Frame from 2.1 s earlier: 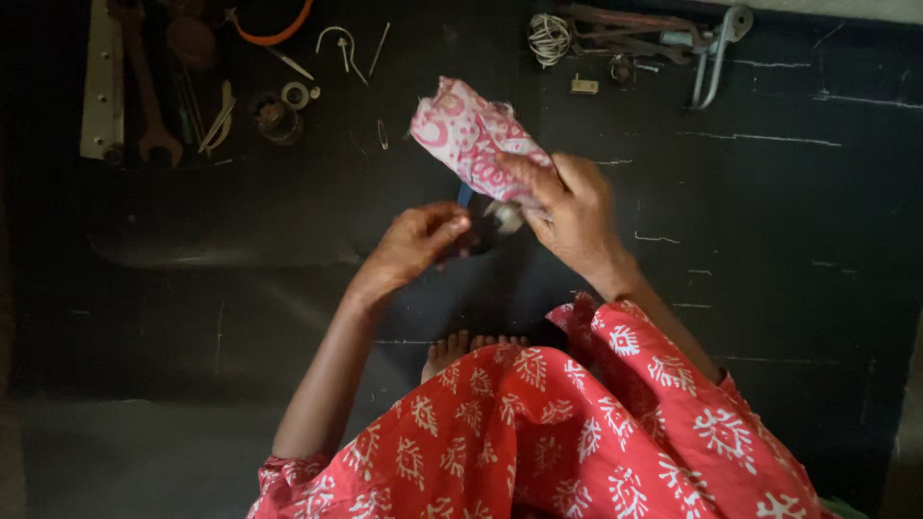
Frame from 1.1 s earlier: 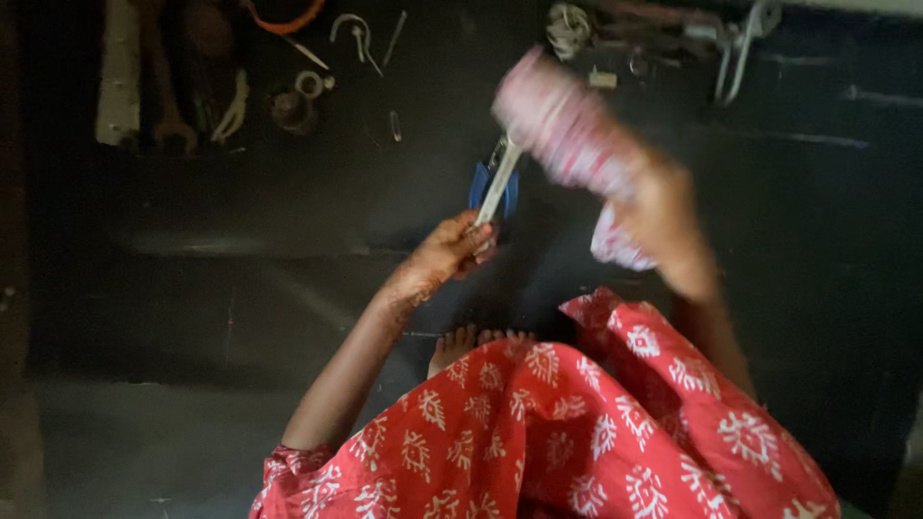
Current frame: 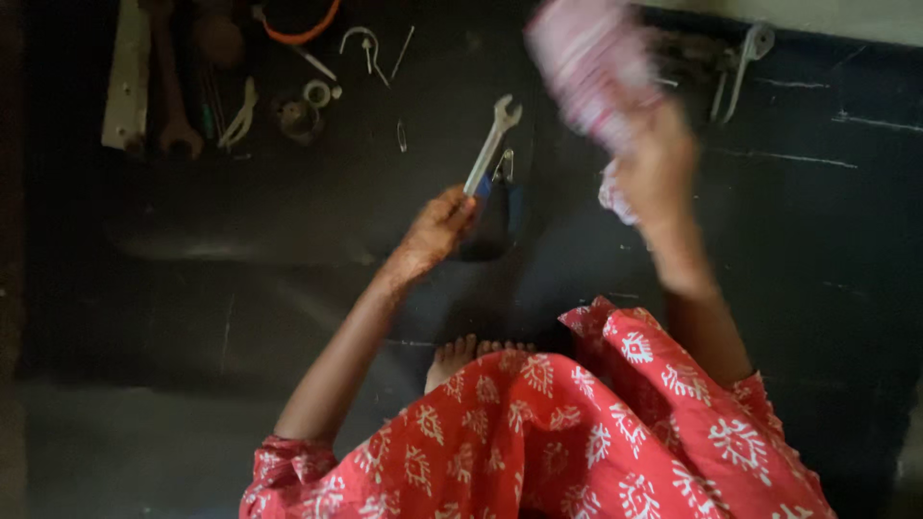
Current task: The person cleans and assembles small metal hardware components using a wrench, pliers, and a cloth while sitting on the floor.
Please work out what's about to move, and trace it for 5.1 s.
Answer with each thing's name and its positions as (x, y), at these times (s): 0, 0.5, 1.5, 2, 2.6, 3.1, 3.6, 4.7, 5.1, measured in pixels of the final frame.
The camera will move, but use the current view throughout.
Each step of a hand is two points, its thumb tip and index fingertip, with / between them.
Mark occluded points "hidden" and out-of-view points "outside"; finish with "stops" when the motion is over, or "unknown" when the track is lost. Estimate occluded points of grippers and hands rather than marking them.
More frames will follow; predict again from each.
pink patterned cloth: (594, 79) (561, 116) (613, 70) (575, 94) (650, 153) (754, 167) (567, 189) (603, 211) (579, 197)
silver open-end wrench: (489, 150) (491, 156) (491, 143) (495, 146) (497, 141) (505, 142) (514, 159) (656, 21) (636, 33)
left hand: (475, 195)/(477, 208) (458, 168)/(447, 165) (466, 184)/(463, 181) (459, 188)/(456, 188) (456, 186)/(459, 187) (464, 187)/(467, 193) (471, 210)/(471, 208) (494, 244)/(496, 228) (427, 171)/(422, 159)
right hand: (629, 134)/(616, 84) (602, 170)/(599, 132) (626, 106)/(624, 92) (564, 148)/(556, 101) (593, 179)/(644, 142) (710, 180)/(823, 181) (546, 221)/(555, 186) (665, 70)/(689, 38) (581, 224)/(607, 177)

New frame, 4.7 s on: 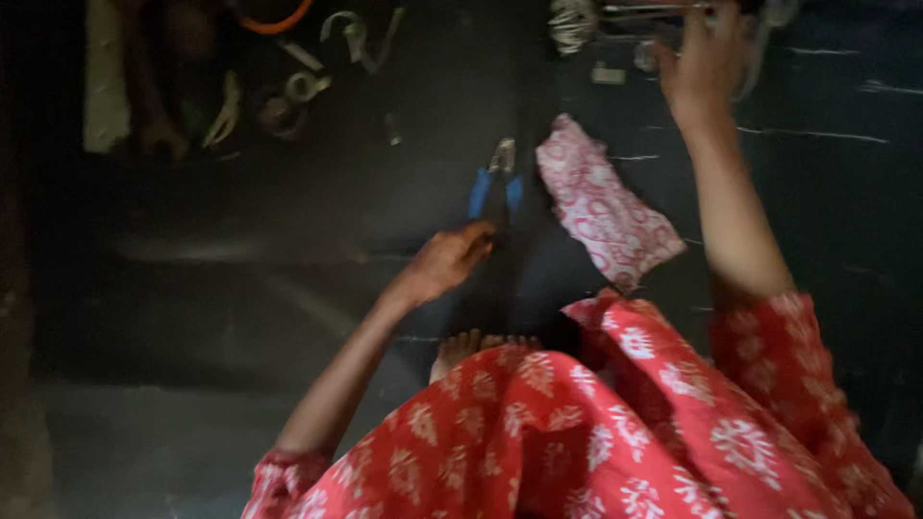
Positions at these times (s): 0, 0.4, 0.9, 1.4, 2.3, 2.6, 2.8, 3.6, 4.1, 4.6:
pink patterned cloth: (603, 205) (577, 191) (555, 192) (640, 158) (713, 95) (630, 101) (462, 152) (474, 139) (470, 190) (485, 200)
silver open-end wrench: (646, 7) (624, 25) stops
curved metal hanger hook: (355, 26) (355, 26) (334, 18) (352, 60) (457, 132) (453, 139) hidden hidden hidden hidden
left hand: (490, 245)/(492, 227) (416, 174)/(411, 161) (373, 54)/(363, 59) (375, 98)/(369, 96) (455, 184)/(454, 191) (450, 185)/(449, 195) (455, 193)/(455, 198) (454, 201)/(457, 203) (462, 211)/(455, 205) (473, 218)/(465, 203)
right hand: (666, 47)/(691, 10) (582, 216)/(608, 164) (565, 227)/(571, 174) (642, 159)/(644, 141) (582, 126)/(635, 70) (633, 81)/(693, 25) (535, 160)/(519, 127) (539, 168)/(524, 151) (484, 216)/(490, 172) (495, 204)/(500, 162)

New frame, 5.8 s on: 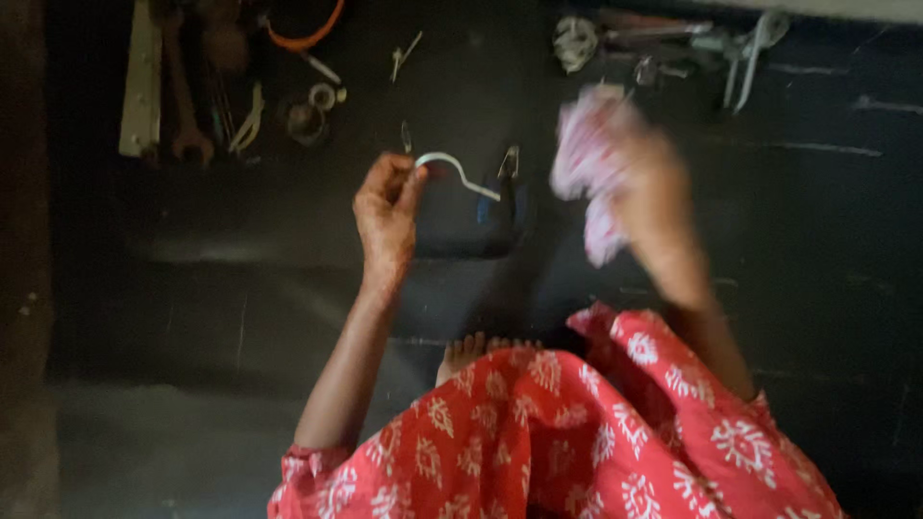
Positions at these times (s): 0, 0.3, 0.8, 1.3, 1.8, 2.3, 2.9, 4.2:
pink patterned cloth: (591, 161) (507, 148) (509, 144) (510, 134) (584, 80) (548, 107) (557, 123) (483, 140)
curved metal hanger hook: (456, 166) (427, 158) (429, 156) (433, 146) (446, 156) (445, 169) (445, 166) (476, 198)
left hand: (423, 166)/(422, 169) (433, 175)/(428, 177) (433, 174)/(426, 180) (435, 182)/(429, 184) (428, 182)/(432, 196) (441, 196)/(443, 201) (438, 199)/(443, 209) (471, 217)/(476, 232)
right hand: (620, 133)/(610, 147) (558, 212)/(528, 165) (552, 193)/(525, 147) (555, 176)/(533, 139) (602, 132)/(596, 74) (562, 140)/(563, 100) (557, 132)/(589, 84) (500, 192)/(507, 149)

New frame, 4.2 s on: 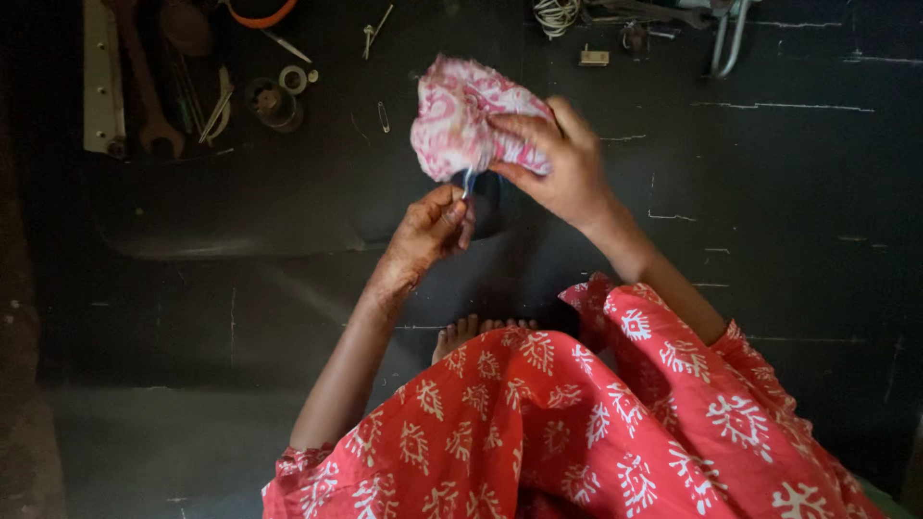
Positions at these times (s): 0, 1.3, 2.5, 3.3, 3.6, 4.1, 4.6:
pink patterned cloth: (473, 118) (484, 147) (452, 158) (476, 168) (482, 152) (474, 163) (567, 72)
curved metal hanger hook: (469, 180) (454, 160) hidden hidden hidden hidden (485, 171)
left hand: (464, 201)/(470, 216) (434, 189)/(437, 214) (450, 198)/(457, 215) (453, 208)/(457, 214) (449, 188)/(455, 209) (465, 200)/(468, 215) (467, 201)/(470, 219)
right hand: (494, 173)/(498, 127) (509, 178)/(513, 118) (496, 164)/(472, 140) (517, 182)/(504, 132) (521, 163)/(513, 107) (493, 171)/(511, 136) (587, 106)/(589, 107)

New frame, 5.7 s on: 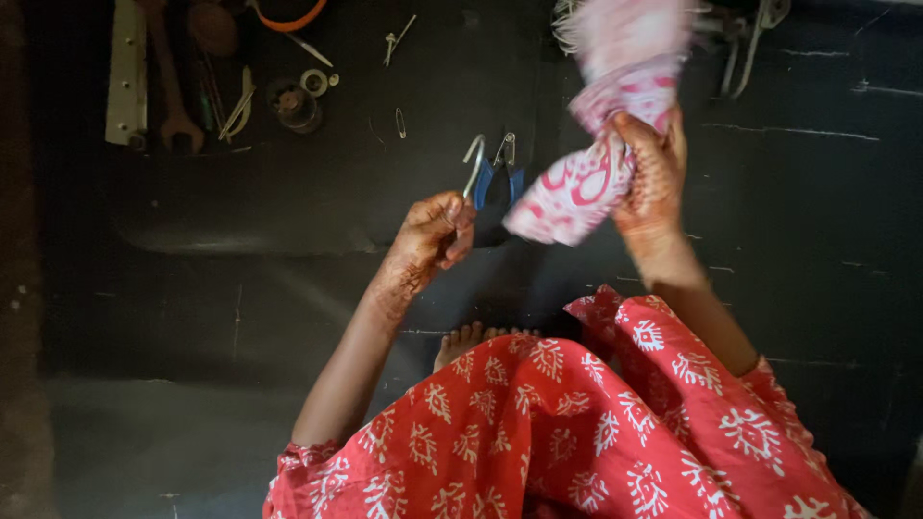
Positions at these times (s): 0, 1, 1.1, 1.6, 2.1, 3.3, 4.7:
pink patterned cloth: (606, 123) (691, 107) (455, 197) (494, 225) (682, 115) (472, 172) (489, 170)
curved metal hanger hook: (476, 161) (463, 135) (487, 145) (504, 172) (460, 155) hidden (462, 202)
left hand: (457, 196)/(459, 224) (456, 187)/(467, 211) (464, 200)/(471, 218) (478, 207)/(476, 215) (437, 194)/(435, 221) (452, 201)/(457, 219) (449, 194)/(451, 201)
right hand: (599, 139)/(620, 90) (609, 149)/(677, 106) (523, 202)/(523, 161) (519, 237)/(503, 193) (642, 125)/(705, 80) (511, 213)/(475, 176) (541, 204)/(501, 173)

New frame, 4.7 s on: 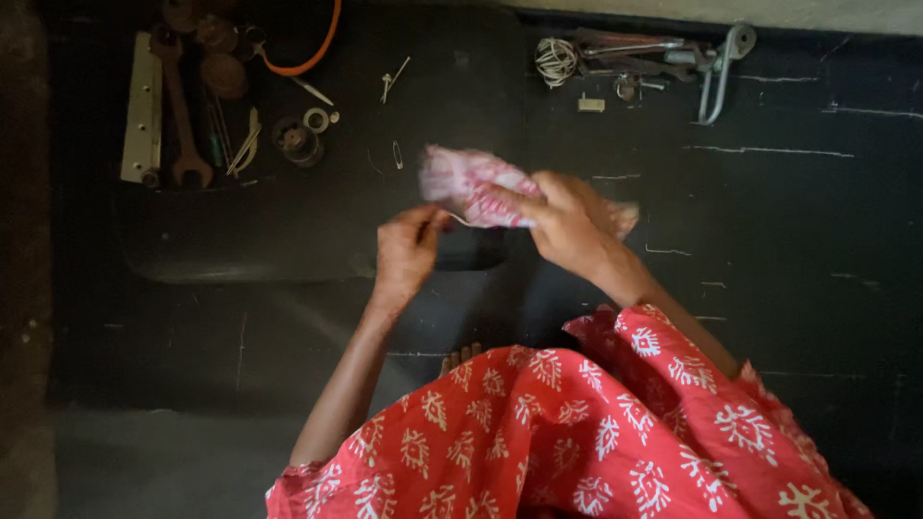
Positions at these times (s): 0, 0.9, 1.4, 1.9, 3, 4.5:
pink patterned cloth: (483, 187) (471, 188) (482, 195) (484, 174) (613, 134) (644, 101)
curved metal hanger hook: (459, 219) (460, 221) (461, 222) (491, 226) (482, 183) (446, 167)
left hand: (446, 211)/(448, 219) (456, 225)/(457, 222) (473, 244)/(471, 237) (476, 240)/(484, 248) (454, 217)/(464, 232) (448, 212)/(453, 236)
right hand: (534, 219)/(495, 190) (495, 232)/(489, 184) (494, 217)/(505, 175) (504, 214)/(504, 193) (686, 121)/(612, 104) (627, 117)/(719, 50)

